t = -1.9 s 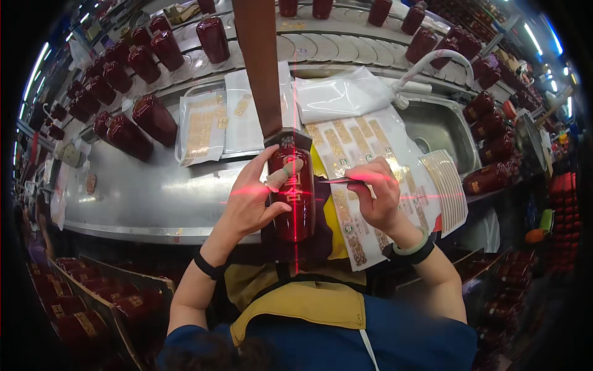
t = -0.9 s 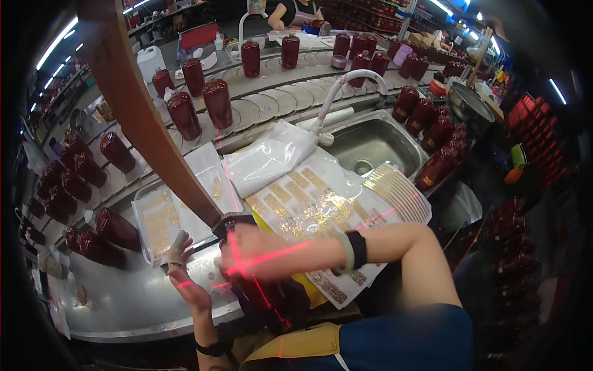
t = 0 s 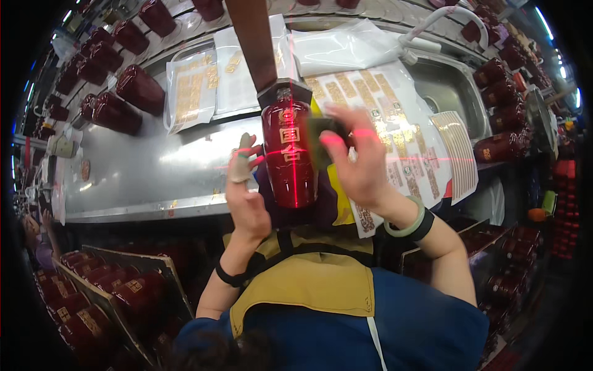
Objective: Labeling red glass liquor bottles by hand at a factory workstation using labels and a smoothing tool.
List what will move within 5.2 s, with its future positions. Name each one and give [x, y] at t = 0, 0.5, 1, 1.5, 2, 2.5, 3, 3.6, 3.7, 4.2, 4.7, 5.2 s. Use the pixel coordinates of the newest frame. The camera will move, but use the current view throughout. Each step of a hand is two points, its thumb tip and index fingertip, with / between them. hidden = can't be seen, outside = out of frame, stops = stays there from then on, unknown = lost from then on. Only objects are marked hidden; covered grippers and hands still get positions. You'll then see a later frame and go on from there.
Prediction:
dark green smoothing scraper: [324, 139] [342, 125] [284, 87] [343, 82] [493, 236] [457, 68] [429, 96] hidden hidden hidden [360, 133] [351, 166]
long gold band label with green emblem: [397, 107] [397, 107] [397, 107] [397, 107] [397, 107] [397, 107] [397, 107] [403, 97] [405, 91] [404, 100] [304, 171] [289, 186]
left hand: [251, 193]/[246, 136] [313, 199]/[288, 137] [242, 142]/[258, 108] [218, 148]/[218, 119] [217, 137]/[215, 111] [215, 144]/[215, 114] [215, 147]/[213, 120] [223, 147]/[220, 119] [221, 148]/[219, 119] [199, 144]/[231, 122] [275, 149]/[296, 130] [264, 181]/[271, 158]
right hand: [322, 149]/[321, 125] [346, 118]/[348, 105] [302, 109]/[289, 91] [348, 80]/[348, 63] [406, 200]/[398, 168] [466, 55]/[459, 44] [422, 74]/[418, 82] [401, 97]/[414, 88] [403, 100]/[412, 94] [409, 86]/[410, 93] [320, 146]/[322, 147] [323, 176]/[332, 175]

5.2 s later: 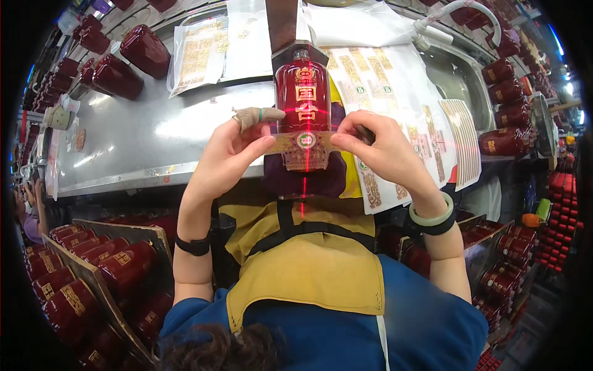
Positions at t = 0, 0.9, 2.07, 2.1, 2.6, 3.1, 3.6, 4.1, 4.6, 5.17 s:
dark green smoothing scraper: [365, 134] [359, 131] [358, 130] [358, 130] [358, 131] [358, 131] [348, 137] hidden hidden [355, 142]
long gold band label with green emblem: [306, 142] [306, 133] [307, 133] [306, 133] [307, 134] [307, 132] [307, 134] [306, 134] stops
left hand: [274, 142]/[282, 119] [276, 133]/[267, 120] [277, 135]/[268, 118] [277, 135]/[268, 118] [277, 135]/[268, 117] [277, 135]/[267, 118] [278, 135]/[266, 118] [276, 133]/[269, 120] [304, 174]/[278, 126] [304, 170]/[282, 124]

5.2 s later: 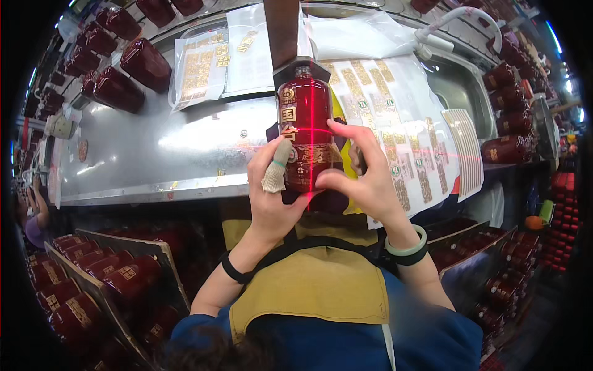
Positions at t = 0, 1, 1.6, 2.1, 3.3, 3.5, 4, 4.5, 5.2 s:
dark green smoothing scraper: [358, 160] [350, 153] [331, 159] hidden [353, 157] [353, 157] [323, 156] [306, 190] [368, 153]
left hand: [307, 187]/[285, 143] [309, 187]/[290, 144] [310, 179]/[282, 126] [302, 179]/[285, 126] [289, 158]/[272, 118] [296, 160]/[273, 120] [290, 173]/[270, 126] [315, 213]/[267, 143] [305, 184]/[283, 125]
right hand: [319, 172]/[334, 123] [322, 155]/[327, 124] [343, 142]/[341, 127] [379, 204]/[364, 196] [325, 161]/[335, 153] [322, 163]/[333, 151] [338, 172]/[333, 159] [331, 204]/[321, 192] [372, 152]/[382, 132]

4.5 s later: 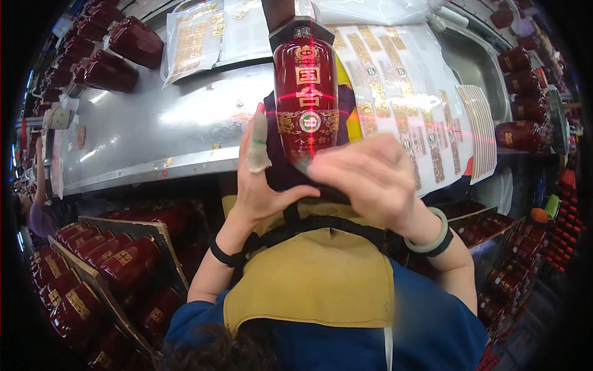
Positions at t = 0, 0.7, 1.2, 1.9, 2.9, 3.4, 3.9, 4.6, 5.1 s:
dark green smoothing scraper: [304, 164] [377, 124] [359, 130] [346, 166] [354, 124] [354, 125] [355, 126] [352, 133] [322, 129]
left hand: [317, 189]/[262, 111] [306, 157]/[279, 91] [295, 121]/[272, 86] [290, 127]/[265, 94] [287, 119]/[266, 91] [286, 119]/[272, 91] [288, 119]/[269, 89] [312, 151]/[264, 88] [311, 154]/[283, 94]
right hand: [334, 181]/[322, 167] [382, 123]/[393, 100] [367, 124]/[368, 108] [315, 161]/[343, 142] [322, 119]/[340, 121] [323, 120]/[339, 121] [323, 120]/[339, 120] [353, 124]/[356, 108] [321, 125]/[330, 109]

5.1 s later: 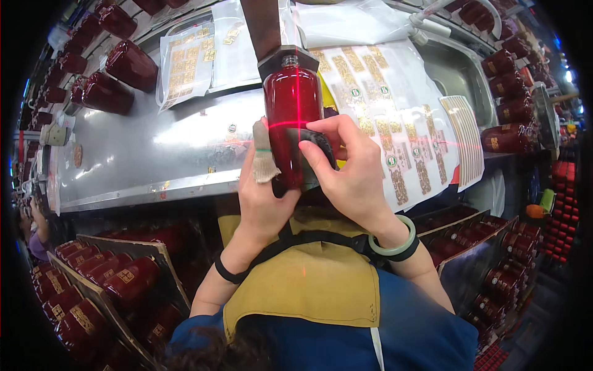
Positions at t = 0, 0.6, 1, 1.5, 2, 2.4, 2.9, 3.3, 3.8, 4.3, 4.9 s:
dark green smoothing scraper: [309, 153] [315, 101] [286, 153] [295, 109] [290, 192] [296, 155] [277, 181] [299, 117] [283, 199] [297, 157] [360, 121]
long gold band label with green emblem: [302, 148] [309, 147] [304, 147] [297, 147] [299, 145] [287, 147] [281, 146] [290, 146] [297, 146] [288, 149] [289, 147]
left hand: [301, 175]/[273, 121] [307, 175]/[264, 128] [298, 175]/[259, 130] [299, 175]/[255, 122] [290, 176]/[256, 124] [296, 175]/[261, 127] [297, 178]/[256, 124] [297, 177]/[266, 128] [295, 172]/[264, 127] [290, 174]/[269, 130] [293, 166]/[313, 139]
right hand: [309, 149]/[316, 134] [318, 129]/[311, 113] [305, 172]/[296, 167] [319, 128]/[308, 121] [318, 175]/[304, 183] [321, 178]/[309, 174] [299, 167]/[291, 163] [312, 126]/[313, 120] [309, 167]/[301, 165] [316, 167]/[307, 167] [355, 136]/[364, 123]

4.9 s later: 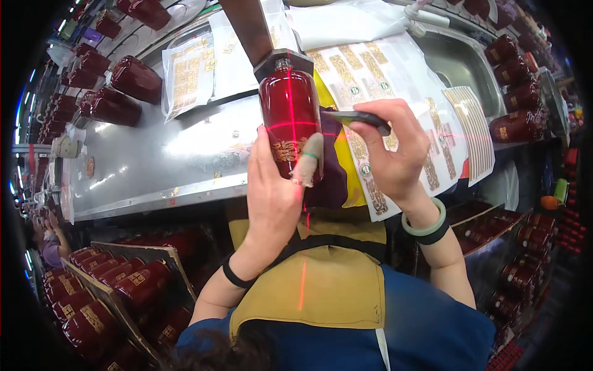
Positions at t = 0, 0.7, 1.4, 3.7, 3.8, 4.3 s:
dark green smoothing scraper: [357, 119] [299, 183] [307, 157] [324, 178] [327, 178] [345, 106]
long gold band label with green emblem: [289, 149] [296, 148] [295, 148] [321, 142] stops
left hand: [295, 168]/[312, 140] [296, 177]/[259, 127] [298, 175]/[265, 133] [205, 66]/[202, 56] [237, 88]/[236, 72] [277, 120]/[246, 88]
right hand: [354, 134]/[360, 120] [322, 180]/[313, 174] [329, 167]/[320, 157] [311, 182]/[289, 162] [306, 187]/[294, 165] [310, 107]/[320, 80]

